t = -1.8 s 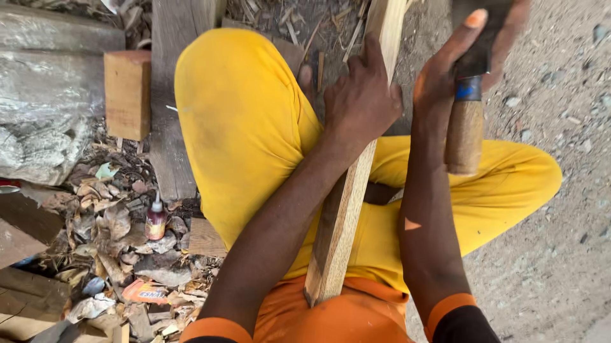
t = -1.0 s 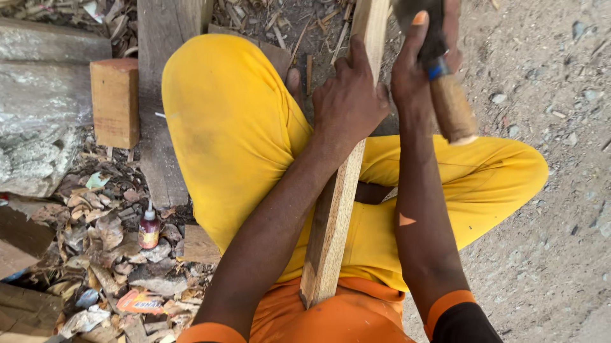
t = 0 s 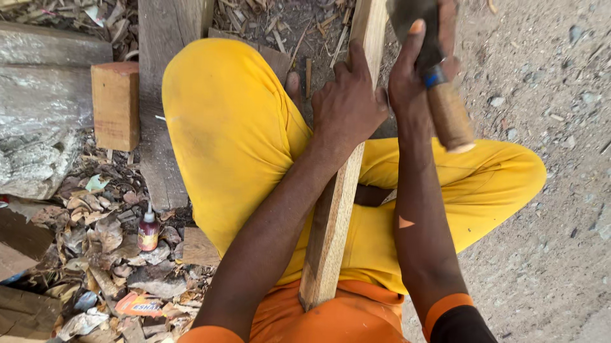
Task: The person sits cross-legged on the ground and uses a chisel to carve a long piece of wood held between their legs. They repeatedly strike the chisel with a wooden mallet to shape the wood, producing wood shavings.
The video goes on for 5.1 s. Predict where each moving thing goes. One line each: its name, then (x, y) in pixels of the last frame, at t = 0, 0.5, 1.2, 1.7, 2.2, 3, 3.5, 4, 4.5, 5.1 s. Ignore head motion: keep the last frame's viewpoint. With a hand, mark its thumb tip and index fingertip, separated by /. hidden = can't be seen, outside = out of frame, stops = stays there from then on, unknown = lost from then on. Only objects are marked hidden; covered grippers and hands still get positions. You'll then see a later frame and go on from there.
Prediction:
broad blade with wooden handle: (433, 72) (446, 88) (449, 92) (439, 81) (446, 95) (436, 88) (441, 97) (441, 95) (428, 80) (437, 83)
right hand: (429, 25)/outside (447, 33)/(474, 14) (449, 41)/(482, 22) (427, 31)/(457, 1) (448, 35)/(472, 12) (430, 50)/(455, 28) (441, 37)/(453, 26) (439, 45)/(472, 16) (417, 35)/(443, 5) (419, 38)/(449, 13)

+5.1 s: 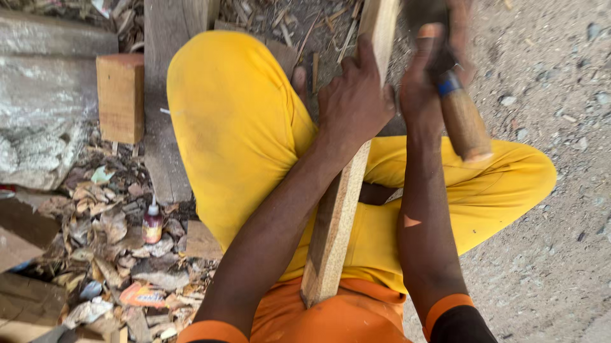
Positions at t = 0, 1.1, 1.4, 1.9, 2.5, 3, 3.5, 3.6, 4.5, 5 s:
broad blade with wooden handle: (446, 80) (445, 83) (441, 77) (460, 94) (456, 89) (445, 73) (458, 94) (444, 84) (462, 92) (440, 76)
right hand: (429, 33)/(461, 8) (434, 43)/(457, 19) (455, 23)/(488, 5) (466, 42)/(502, 14) (452, 49)/(485, 17) (463, 25)/(491, 6) (466, 43)/(506, 17) (443, 33)/(482, 1) (461, 22)/(480, 6) (448, 15)/outside

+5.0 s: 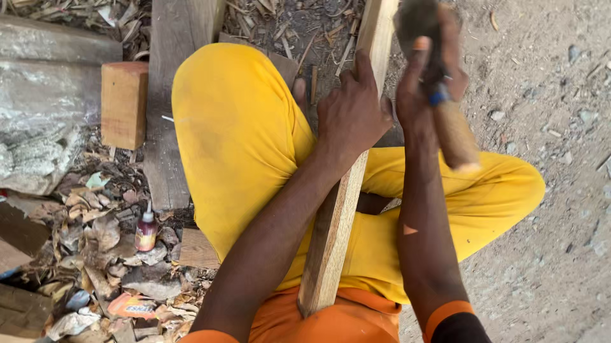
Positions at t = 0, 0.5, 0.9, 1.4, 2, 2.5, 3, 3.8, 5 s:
broad blade with wooden handle: (436, 88) (447, 102) (435, 91) (456, 96) (441, 78) (461, 91) (450, 70) (470, 80) (459, 59)
right hand: (444, 32)/(466, 15) (425, 48)/(446, 22) (424, 33)/(443, 24) (446, 44)/(478, 20) (431, 36)/(455, 14) (459, 28)/(461, 27) (433, 10)/outside (452, 22)/(478, 7) (439, 10)/(474, 12)

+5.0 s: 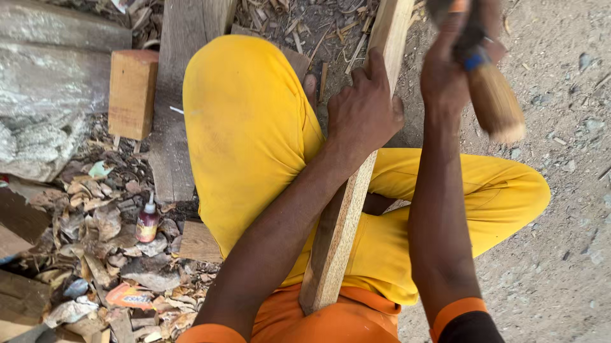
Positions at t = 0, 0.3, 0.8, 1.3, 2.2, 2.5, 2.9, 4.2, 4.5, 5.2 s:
broad blade with wooden handle: (475, 62) (466, 59) (482, 78) (474, 59) (469, 47) (484, 61) (460, 46) (464, 67) (469, 66) (462, 69)
right hand: (458, 11)/(492, 15) (449, 11)/outside (444, 21)/(469, 11) (455, 10)/(474, 1) (467, 3)/(483, 0) (457, 15)/outside outside (445, 10)/(451, 5) (457, 5)/(451, 14) (447, 9)/outside

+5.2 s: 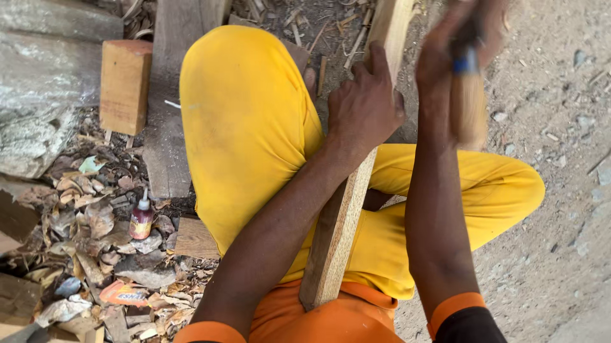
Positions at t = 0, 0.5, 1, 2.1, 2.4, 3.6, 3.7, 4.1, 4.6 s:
broad blade with wooden handle: (466, 67) (457, 60) (468, 69) (447, 49) (467, 69) (466, 53) (477, 69) (471, 76) (453, 59)
right hand: (453, 5)/outside (442, 8)/(453, 5) (473, 1)/outside (443, 1)/outside (434, 5)/outside (443, 12)/outside (469, 4)/(469, 13) (463, 13)/outside (447, 13)/outside

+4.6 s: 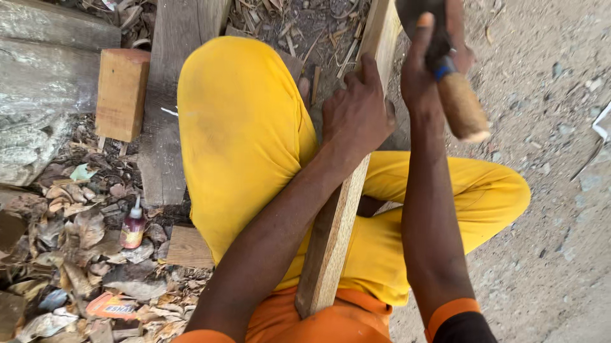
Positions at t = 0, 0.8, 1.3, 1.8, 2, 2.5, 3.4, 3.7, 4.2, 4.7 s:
broad blade with wooden handle: (443, 67) (455, 86) (445, 72) (468, 80) (442, 63) (461, 83) (449, 76) (430, 75) (463, 90) (444, 72)
right hand: (436, 23)/outside (446, 34)/(465, 18) (430, 26)/(453, 8) (461, 19)/(465, 15) (424, 26)/(439, 3) (453, 29)/(485, 4) (432, 30)/(464, 9) (418, 29)/(447, 3) (458, 31)/(489, 7) (424, 22)/(448, 18)

